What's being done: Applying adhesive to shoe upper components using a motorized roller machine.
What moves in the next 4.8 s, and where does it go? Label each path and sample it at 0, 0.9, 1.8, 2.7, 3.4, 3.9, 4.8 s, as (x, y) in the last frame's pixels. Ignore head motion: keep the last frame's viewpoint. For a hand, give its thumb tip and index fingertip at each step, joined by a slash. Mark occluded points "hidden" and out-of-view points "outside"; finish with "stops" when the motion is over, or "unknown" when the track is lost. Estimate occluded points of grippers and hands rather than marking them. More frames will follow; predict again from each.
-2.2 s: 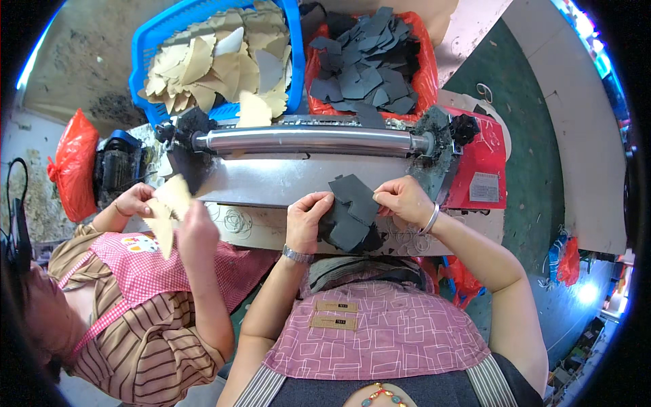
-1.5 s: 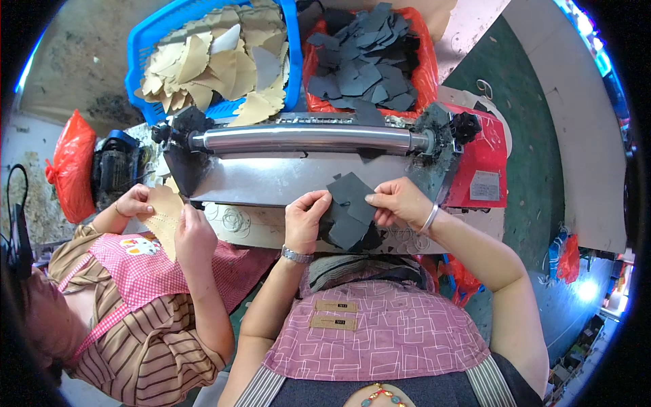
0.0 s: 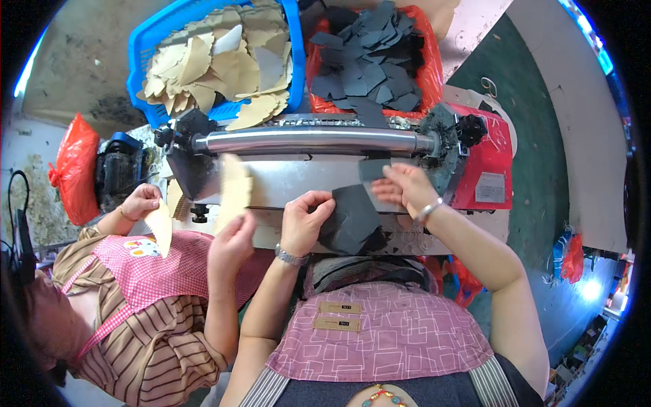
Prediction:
stack of dark gray shoe pieces: (351, 217) (352, 207) (357, 204) (352, 211) (355, 215) (352, 215) (360, 203)
left hand: (331, 202)/(331, 198) (332, 192)/(333, 190) (347, 192)/(346, 189) (345, 196)/(344, 196) (339, 198)/(339, 207) (339, 200)/(340, 206) (339, 192)/(342, 180)
right hand: (385, 166)/(383, 173) (390, 156)/(387, 167) (375, 191)/(373, 197) (390, 169)/(385, 176) (379, 187)/(376, 192) (384, 169)/(381, 175) (371, 197)/(367, 192)

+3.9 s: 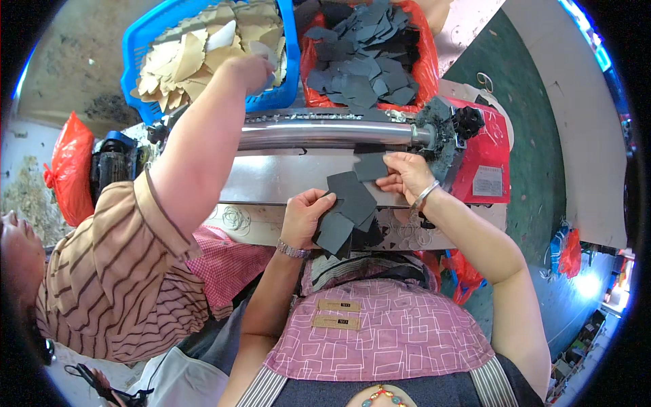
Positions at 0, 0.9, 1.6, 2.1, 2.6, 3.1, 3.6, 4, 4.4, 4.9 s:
stack of dark gray shoe pieces: (347, 209) (355, 195) (353, 196) (354, 202) (345, 203) (336, 198) (345, 192) stops
left hand: (334, 193)/(335, 200) (334, 184)/(337, 173) (332, 188)/(327, 203) (332, 191)/(334, 189) (326, 194)/(327, 195) (326, 188)/(318, 165) (329, 187)/(330, 189) (329, 181)/(330, 188) (333, 184)/(328, 192) (328, 184)/(323, 195)
right hand: (380, 162)/(376, 168) (366, 190)/(362, 185) (375, 175)/(375, 181) (372, 188)/(369, 192) (362, 194)/(364, 198) (380, 159)/(375, 163) (366, 184)/(375, 197) (365, 184)/(365, 190) (366, 187)/(364, 189) (389, 150)/(383, 156)

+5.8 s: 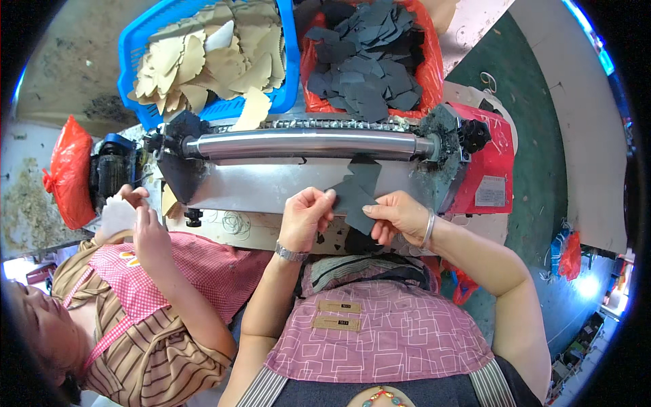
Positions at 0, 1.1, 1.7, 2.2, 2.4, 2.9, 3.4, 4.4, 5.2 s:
stack of dark gray shoe pieces: (361, 242) hidden hidden hidden hidden (360, 234) (362, 236) (345, 259) (340, 229)
left hand: (330, 191)/(325, 204) (361, 153)/(349, 115) (364, 185)/(369, 168) (327, 221)/(330, 207) (319, 222)/(318, 211) (355, 242)/(342, 225) (359, 248)/(346, 231) (342, 258)/(341, 231) (323, 220)/(314, 201)
right hand: (366, 204)/(369, 217) (376, 103)/(378, 101) (383, 100)/(359, 98) (362, 83)/(347, 76) (362, 20)/(364, 7) (501, 44)/(495, 27) (370, 245)/(370, 224) (363, 249)/(358, 248) (384, 179)/(378, 184)

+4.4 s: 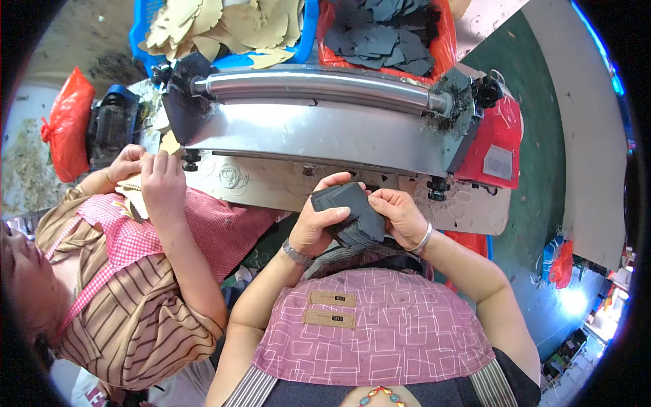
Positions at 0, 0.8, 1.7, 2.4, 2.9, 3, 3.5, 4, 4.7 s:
stack of dark gray shoe pieces: (351, 213) (348, 180) (356, 166) (357, 162) (356, 165) (354, 168) (350, 169) stops
left hand: (350, 206)/(350, 180) (331, 167)/(323, 149) (343, 154)/(336, 141) (347, 146)/(339, 131) (344, 149)/(339, 141) (341, 152)/(337, 141) (334, 153)/(329, 143) (338, 149)/(334, 142) (336, 151)/(336, 142)
right hand: (371, 203)/(365, 203) (395, 135)/(389, 141) (392, 129)/(389, 135) (384, 151)/(379, 153) (385, 156)/(381, 162) (388, 151)/(384, 159) (396, 143)/(397, 151) (397, 137)/(396, 147) (381, 155)/(377, 158)

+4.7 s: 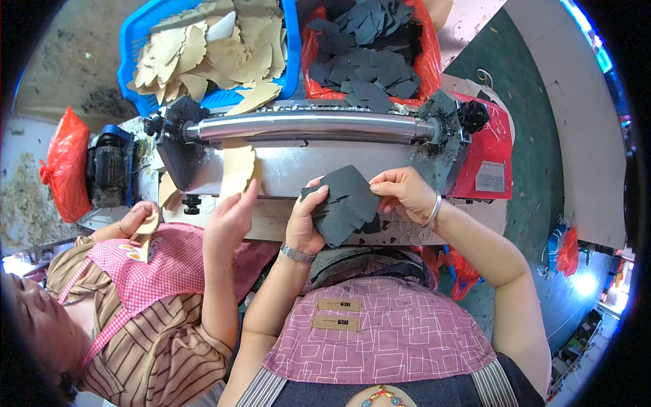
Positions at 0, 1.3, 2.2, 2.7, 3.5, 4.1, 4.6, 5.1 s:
left hand: (329, 188)/(329, 178) (329, 181)/(325, 174) (332, 185)/(330, 173) (335, 181)/(327, 174) (334, 186)/(335, 174) (340, 186)/(336, 188) (333, 187)/(331, 192) (331, 188)/(329, 196)
right hand: (373, 186)/(370, 189) (379, 158)/(380, 168) (380, 161)/(378, 172) (370, 176)/(372, 184) (369, 187)/(367, 193) (370, 183)/(370, 188) (377, 182)/(376, 192) (381, 174)/(379, 180)

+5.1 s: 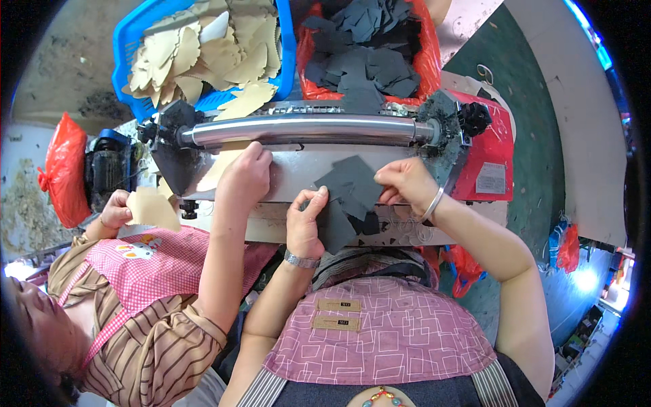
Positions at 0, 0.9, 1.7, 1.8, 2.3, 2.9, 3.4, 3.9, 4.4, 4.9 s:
stack of dark gray shoe pieces: (343, 207) (314, 234) (342, 217) (351, 205) (358, 206) (348, 205) (353, 202) (350, 200) (349, 206) (348, 199)
left hand: (325, 190)/(323, 198) (298, 206)/(300, 208) (329, 204)/(323, 187) (340, 192)/(331, 174) (353, 194)/(348, 179) (333, 192)/(331, 181) (340, 190)/(341, 180) (339, 188)/(337, 179) stops
right hand: (376, 174)/(374, 181) (385, 87)/(359, 91) outside (398, 51)/(386, 38) (382, 197)/(377, 196) (371, 175)/(372, 185) (383, 165)/(380, 172) (367, 171)/(369, 181) (383, 149)/(380, 159) (363, 179)/(362, 183)

